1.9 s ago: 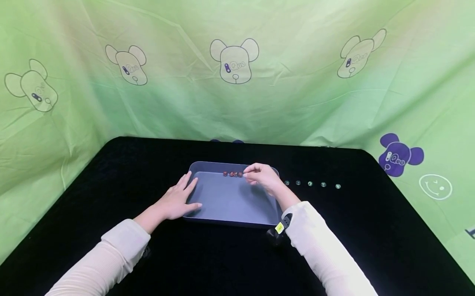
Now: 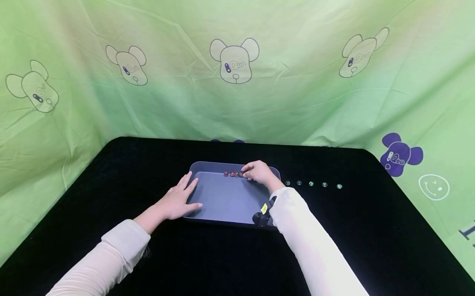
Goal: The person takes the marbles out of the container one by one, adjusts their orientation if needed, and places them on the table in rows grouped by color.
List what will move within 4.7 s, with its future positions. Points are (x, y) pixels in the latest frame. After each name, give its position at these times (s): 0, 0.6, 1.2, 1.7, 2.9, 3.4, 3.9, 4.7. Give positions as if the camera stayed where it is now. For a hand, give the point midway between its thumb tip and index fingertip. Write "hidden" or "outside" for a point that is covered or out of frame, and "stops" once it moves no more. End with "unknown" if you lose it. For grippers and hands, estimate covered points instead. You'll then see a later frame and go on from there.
red glass marble: (240, 175) (240, 174) (241, 175) (241, 176) (246, 175) (255, 178) (270, 183) (296, 192)
right hand: (255, 174) (254, 175) (255, 179) (255, 180) (259, 176) (267, 178) (282, 184) (310, 192)

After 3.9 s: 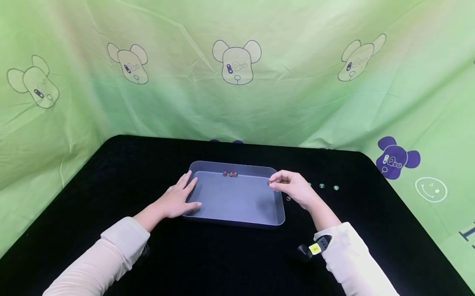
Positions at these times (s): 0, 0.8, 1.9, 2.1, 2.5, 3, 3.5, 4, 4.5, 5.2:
red glass marble: (269, 183) (295, 192) (302, 197) stops
right hand: (282, 184) (308, 192) (316, 198) (314, 197) (312, 197) (312, 198) (317, 198) (313, 200) (302, 197) (279, 187)

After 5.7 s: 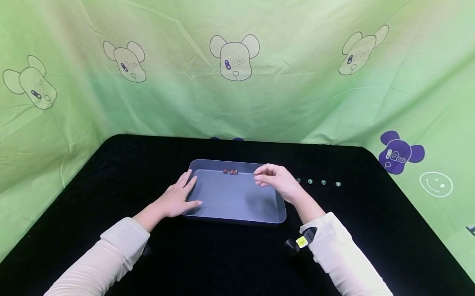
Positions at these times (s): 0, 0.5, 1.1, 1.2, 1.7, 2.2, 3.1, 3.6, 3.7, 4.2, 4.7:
right hand: (267, 177) (259, 174) (250, 168) (249, 167) (249, 165) (250, 163) (248, 173) (249, 173) (250, 174) (250, 176) (250, 179)

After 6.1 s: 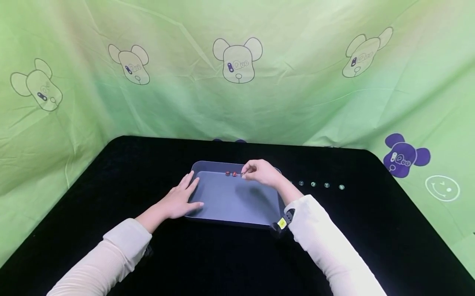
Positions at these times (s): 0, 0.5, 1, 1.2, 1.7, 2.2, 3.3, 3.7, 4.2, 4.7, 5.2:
dark reddish glass marble: (243, 174) (251, 179) (257, 184) (263, 186) (279, 189) (297, 192) (317, 195) (319, 195) (317, 195) stops
right hand: (255, 176) (263, 181) (270, 185) (276, 188) (292, 190) (310, 192) (330, 196) (332, 195) (330, 195) (328, 198) (327, 198)

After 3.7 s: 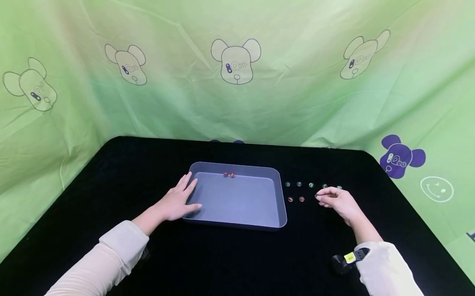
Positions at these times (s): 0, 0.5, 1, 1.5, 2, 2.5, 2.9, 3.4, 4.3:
right hand: (330, 196) (328, 196) (326, 199) (324, 199) (330, 199) (320, 197) (304, 197) (286, 192) (259, 180)

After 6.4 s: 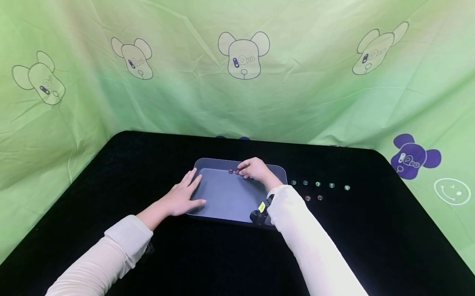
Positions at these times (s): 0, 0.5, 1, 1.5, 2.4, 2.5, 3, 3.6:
red glass marble: (237, 172) (236, 172) (237, 173) (238, 173) (241, 173) (243, 173) (258, 180) (282, 188)
right hand: (251, 171) (250, 173) (251, 175) (251, 177) (254, 173) (255, 174) (270, 181) (295, 189)

